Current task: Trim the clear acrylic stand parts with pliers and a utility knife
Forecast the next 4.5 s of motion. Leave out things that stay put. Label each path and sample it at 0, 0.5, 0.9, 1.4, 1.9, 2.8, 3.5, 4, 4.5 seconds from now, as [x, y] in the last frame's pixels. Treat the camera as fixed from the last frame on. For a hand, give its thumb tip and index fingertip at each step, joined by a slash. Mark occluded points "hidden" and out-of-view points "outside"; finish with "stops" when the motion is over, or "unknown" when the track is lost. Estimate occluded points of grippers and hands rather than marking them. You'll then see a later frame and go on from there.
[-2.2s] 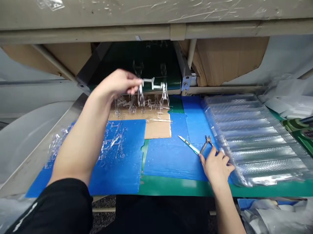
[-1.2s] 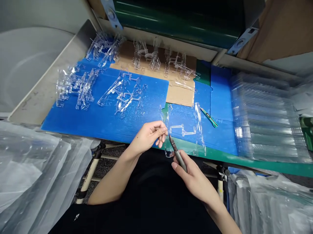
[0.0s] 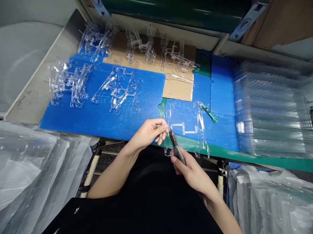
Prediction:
grey-handled cutting pliers: [176, 146] [204, 157] [214, 161] [195, 149] [189, 145] [211, 144] [234, 153] [250, 148] [230, 103]
clear acrylic stand part: [168, 127] [169, 116] stops
clear acrylic stand part: [202, 128] [208, 127] [209, 130] [186, 127] [181, 127] [191, 131] [204, 114] hidden hidden
clear zigzag plastic runner: [184, 129] [198, 124] [194, 125] [199, 130] [195, 133] [203, 132] [224, 132] [218, 132] hidden
left hand: [171, 124]/[166, 132] [191, 113]/[189, 109] [204, 124]/[208, 124] [195, 127]/[183, 131] [189, 128]/[179, 131] [199, 128]/[191, 130] [207, 123]/[200, 119] [214, 131]/[213, 133] unknown
right hand: [170, 154]/[171, 157] [192, 163]/[190, 166] [198, 165]/[195, 167] [185, 155]/[182, 155] [181, 156]/[179, 155] [197, 149]/[194, 151] [219, 157]/[213, 155] [235, 146]/[236, 143] [220, 106]/[229, 101]

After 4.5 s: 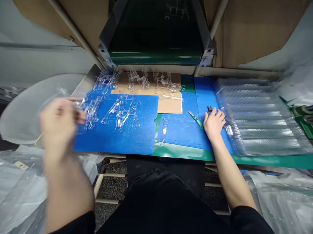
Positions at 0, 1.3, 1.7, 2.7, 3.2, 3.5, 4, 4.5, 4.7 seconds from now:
green utility knife: [196, 120] [192, 146] [193, 149] [183, 153] [185, 152] [189, 149] [180, 162] [180, 165] [182, 163]
clear acrylic stand part: hidden [157, 145] [156, 153] [164, 148] [165, 151] [168, 153] [171, 158] [171, 160] [172, 162]
right hand: [205, 115]/[212, 110] [190, 137]/[189, 137] [191, 142]/[189, 142] [187, 159]/[180, 147] [187, 155]/[181, 143] [188, 154]/[184, 139] [184, 167]/[178, 149] [185, 171]/[177, 151] [187, 169]/[181, 148]

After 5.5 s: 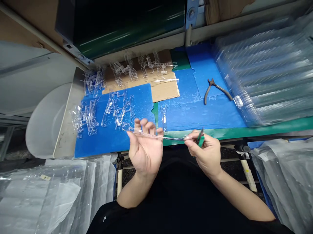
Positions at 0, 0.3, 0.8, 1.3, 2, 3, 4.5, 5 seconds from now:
green utility knife: [201, 140] [201, 144] [186, 144] [185, 145] [199, 142] [202, 153] hidden outside
clear acrylic stand part: [156, 136] [174, 143] [161, 136] [163, 136] [170, 142] [169, 147] hidden outside
left hand: [122, 129]/[141, 124] [179, 149]/[177, 138] [168, 142]/[167, 139] [170, 142]/[168, 139] [172, 147]/[173, 149] [171, 154]/[173, 154] unknown
right hand: [185, 140]/[186, 141] [183, 144]/[185, 144] [186, 147]/[182, 141] [187, 149]/[182, 141] [183, 144]/[184, 140] [186, 149]/[180, 149] unknown

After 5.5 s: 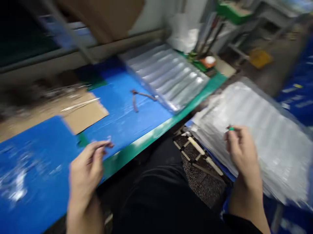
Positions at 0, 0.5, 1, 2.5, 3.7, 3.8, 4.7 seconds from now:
green utility knife: [218, 156] [112, 170] [102, 180] [93, 190] [100, 167] [102, 167] [107, 160]
clear acrylic stand part: [109, 143] [39, 209] [23, 219] [37, 219] [42, 217] [42, 215] [49, 211]
left hand: [103, 148]/[108, 145] [73, 196]/[76, 189] [63, 203]/[66, 197] [48, 219]/[71, 213] [53, 215]/[74, 210] [52, 214]/[74, 210] [59, 210]/[80, 206]

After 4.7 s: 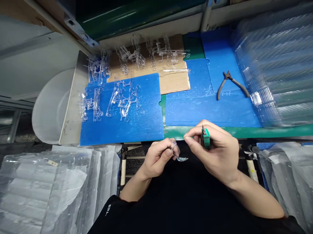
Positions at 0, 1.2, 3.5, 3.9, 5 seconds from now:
grey-handled cutting pliers: [230, 83] hidden [234, 72] [223, 85] [169, 141]
green utility knife: [206, 137] [130, 178] [204, 96] stops
clear acrylic stand part: [176, 151] [122, 150] hidden hidden hidden
left hand: [171, 151]/[176, 157] [98, 151]/[101, 143] unknown
right hand: [186, 136]/[190, 145] [148, 157]/[145, 158] [220, 92]/[239, 80] [218, 96]/[221, 89] [170, 151]/[172, 151]

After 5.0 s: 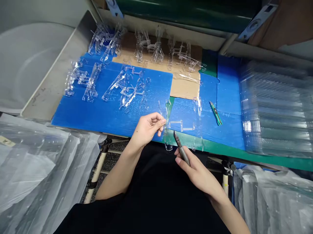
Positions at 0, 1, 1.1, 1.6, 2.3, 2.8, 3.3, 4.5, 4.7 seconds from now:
grey-handled cutting pliers: [180, 148] [180, 143] [181, 141] [187, 135] [199, 150] [191, 146] [190, 145] [209, 144] [211, 146]
clear acrylic stand part: [167, 125] [174, 122] [176, 121] [187, 121] [196, 115] [196, 115] [196, 115] [196, 115] hidden
clear acrylic stand part: [198, 124] [202, 124] [202, 124] [205, 119] [214, 122] [189, 122] [185, 124] [203, 124] [204, 123]
clear zigzag plastic runner: [181, 125] [187, 126] [188, 125] [193, 120] [198, 118] [202, 125] [199, 128] [196, 104] [196, 104]
left hand: [170, 120]/[163, 126] [176, 120]/[169, 126] [177, 119]/[171, 125] [188, 116]/[178, 120] [208, 113]/[208, 115] [194, 127]/[185, 130] [190, 130]/[183, 133] [205, 129]/[198, 128] [200, 117]/[195, 114]
right hand: [175, 157]/[175, 157] [175, 152]/[176, 155] [176, 149]/[178, 153] [183, 141]/[186, 146] [196, 156]/[196, 160] [188, 153]/[187, 155] [185, 151]/[185, 153] [206, 149]/[204, 153] [208, 151]/[206, 155]

